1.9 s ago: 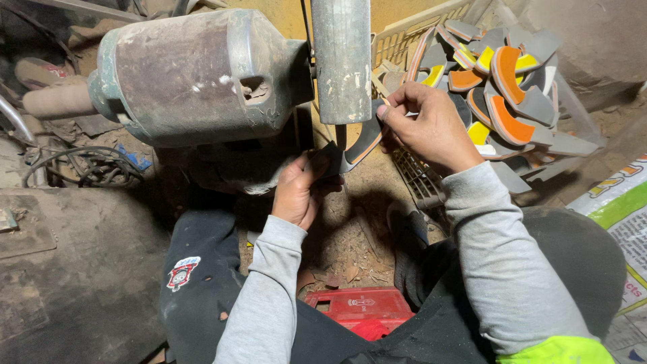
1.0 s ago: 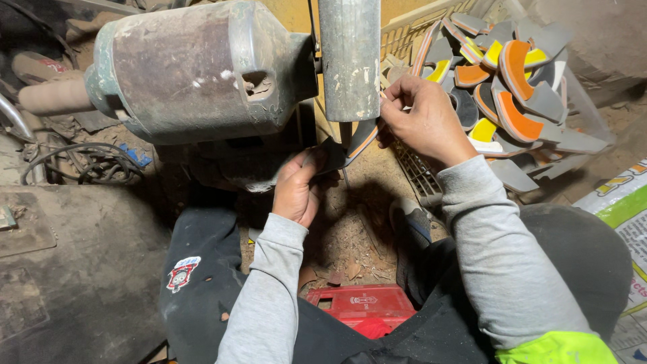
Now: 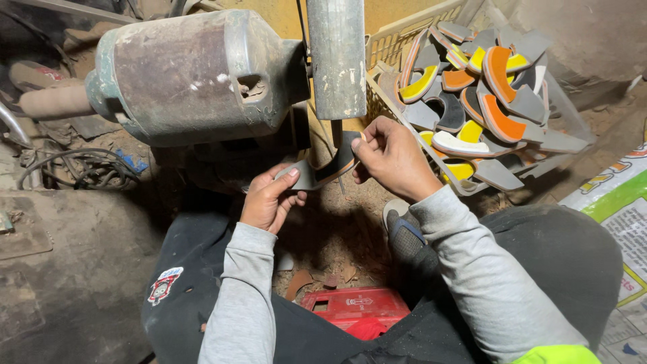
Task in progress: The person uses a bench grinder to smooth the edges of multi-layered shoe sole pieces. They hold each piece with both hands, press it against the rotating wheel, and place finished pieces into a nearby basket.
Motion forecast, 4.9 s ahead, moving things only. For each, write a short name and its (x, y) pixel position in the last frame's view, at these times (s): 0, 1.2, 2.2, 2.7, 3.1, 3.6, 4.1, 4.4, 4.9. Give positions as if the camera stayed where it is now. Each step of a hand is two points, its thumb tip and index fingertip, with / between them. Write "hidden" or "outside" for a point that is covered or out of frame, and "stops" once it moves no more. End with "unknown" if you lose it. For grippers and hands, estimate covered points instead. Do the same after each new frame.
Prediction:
black and gray layered sole piece: (328, 174) (345, 151) (324, 174) (325, 170) (347, 153) (344, 152) (328, 167) (323, 174) (324, 162)
left hand: (292, 171)/(301, 169) (314, 162)/(322, 153) (290, 172)/(300, 168) (294, 168)/(289, 156) (315, 159)/(322, 154) (309, 161)/(317, 153) (295, 165)/(306, 162) (290, 169)/(300, 167) (298, 169)/(294, 156)
right hand: (355, 144)/(365, 147) (370, 104)/(384, 101) (351, 149)/(364, 149) (363, 164)/(369, 157) (373, 110)/(384, 108) (365, 109)/(378, 107) (353, 135)/(362, 135) (351, 153)/(366, 150) (370, 160)/(374, 148)

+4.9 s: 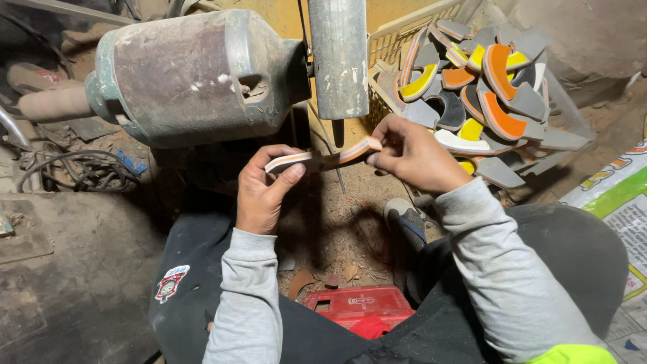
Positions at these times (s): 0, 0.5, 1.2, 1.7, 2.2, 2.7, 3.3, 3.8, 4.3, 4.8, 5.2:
black and gray layered sole piece: (326, 162) (338, 153) (322, 179) (330, 166) (332, 157) (319, 182) (345, 152) (344, 151) (320, 176) (329, 165) (323, 180)
left hand: (300, 168)/(295, 156) (307, 154)/(314, 149) (289, 170)/(295, 166) (303, 173)/(302, 159) (298, 154)/(304, 150) (288, 170)/(293, 165) (316, 160)/(325, 151) (317, 159)/(323, 148) (294, 179)/(295, 169) (304, 168)/(302, 155) (291, 177)/(298, 170)
right hand: (371, 159)/(375, 147) (369, 120)/(380, 113) (353, 166)/(365, 159) (370, 155)/(376, 141) (364, 129)/(370, 122) (354, 168)/(360, 160) (368, 114)/(373, 100) (369, 114)/(374, 97) (358, 167)/(363, 155) (368, 146)/(370, 136) (355, 158)/(362, 151)

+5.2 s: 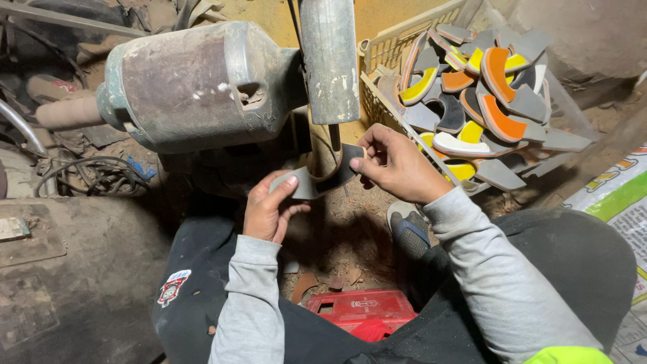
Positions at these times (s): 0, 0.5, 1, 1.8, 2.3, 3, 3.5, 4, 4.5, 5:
black and gray layered sole piece: (323, 183) (344, 159) (345, 155) (324, 177) (306, 207) (329, 226) (351, 200) (348, 151) (346, 152) (339, 157)
left hand: (292, 180)/(299, 174) (312, 164)/(321, 155) (313, 160)/(322, 152) (292, 170)/(302, 169) (283, 204)/(278, 190) (296, 250)/(294, 242) (339, 231)/(336, 212) (350, 181)/(344, 176) (346, 176)/(341, 164) (333, 180)/(324, 186)
right hand: (353, 162)/(361, 154) (367, 118)/(373, 124) (367, 113)/(372, 115) (350, 158)/(361, 160) (344, 235)/(355, 224) (363, 228)/(366, 210) (378, 182)/(375, 160) (359, 140)/(362, 100) (354, 133)/(358, 94) (349, 144)/(356, 109)

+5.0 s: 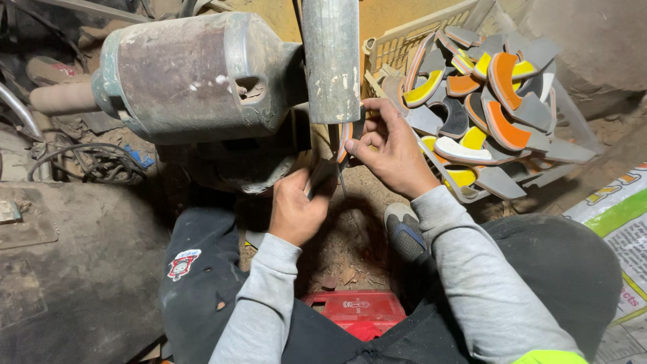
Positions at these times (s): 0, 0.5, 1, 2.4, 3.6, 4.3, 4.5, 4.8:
black and gray layered sole piece: (338, 157) (331, 165) (328, 168) (337, 183) (328, 175) (352, 201) (359, 197) (497, 104)
left hand: (330, 180)/(321, 185) (318, 185)/(314, 190) (311, 188)/(302, 197) (316, 225)/(305, 190) (316, 196)/(316, 192) (336, 214)/(334, 199) (354, 219)/(351, 200) (345, 241)/(340, 216)
right hand: (349, 145)/(358, 109) (344, 157)/(356, 125) (342, 161)/(354, 134) (357, 192)/(363, 159) (346, 161)/(357, 134) (373, 207)/(369, 186) (378, 198)/(374, 176) (499, 107)/(505, 94)

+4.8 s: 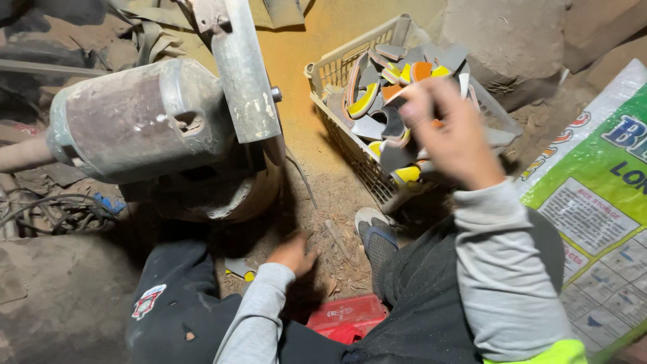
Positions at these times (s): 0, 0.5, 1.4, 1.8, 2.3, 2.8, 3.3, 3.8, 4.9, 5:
black and gray layered sole piece: (404, 106) (428, 118) (433, 104) stops
orange and gray sole piece: hidden hidden (275, 296) (279, 293) (296, 239) (316, 212) (318, 230) (322, 248) stops
gray curved sole piece: (240, 267) (240, 267) (240, 267) (240, 267) (240, 267) (246, 261) (294, 221) (331, 166) (312, 169) (305, 164)
left hand: (319, 251)/(312, 228) (288, 244)/(280, 232) (291, 295)/(281, 296) (310, 263)/(289, 266) (303, 229)/(312, 225) (279, 258)/(246, 257) (310, 257)/(318, 234) (313, 268)/(302, 256) (318, 200)/(323, 196) (312, 198)/(317, 194)
right hand: (406, 108)/(411, 97) (423, 114)/(431, 96) (352, 194)/(351, 162) (339, 207)/(338, 182) (341, 221)/(318, 197) (343, 217)/(336, 218) (326, 220)/(329, 217) (321, 175)/(328, 176) (312, 141)/(318, 142) (305, 140)/(309, 140)

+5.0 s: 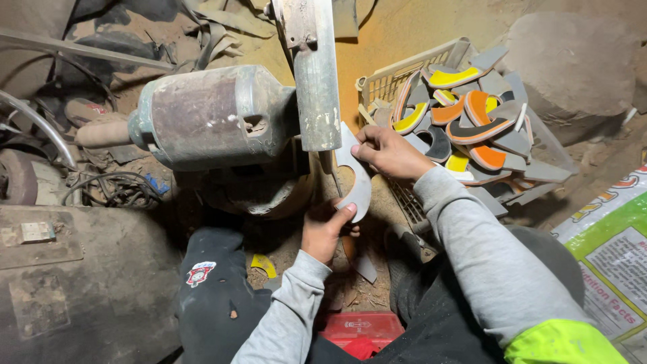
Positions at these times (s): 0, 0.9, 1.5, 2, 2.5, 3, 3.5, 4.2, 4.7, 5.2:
gray curved sole piece: (358, 177) (353, 172) (353, 182) (352, 172) (374, 191) (366, 174) (363, 171) (365, 179) (370, 170) (355, 175)
left hand: (351, 208)/(355, 205) (340, 198)/(346, 196) (343, 216)/(344, 211) (340, 199)/(342, 202) (383, 229)/(376, 223) (407, 203)/(398, 217) (408, 198)/(399, 212) (361, 200)/(362, 200) (365, 213)/(354, 199) (378, 203)/(381, 202)
right hand: (351, 151)/(354, 151) (347, 145)/(353, 147) (348, 159)/(356, 159) (346, 145)/(355, 146) (361, 173)/(363, 170) (354, 159)/(360, 161) (354, 155)/(359, 156) (350, 144)/(357, 141) (370, 154)/(378, 140) (354, 156)/(360, 161)

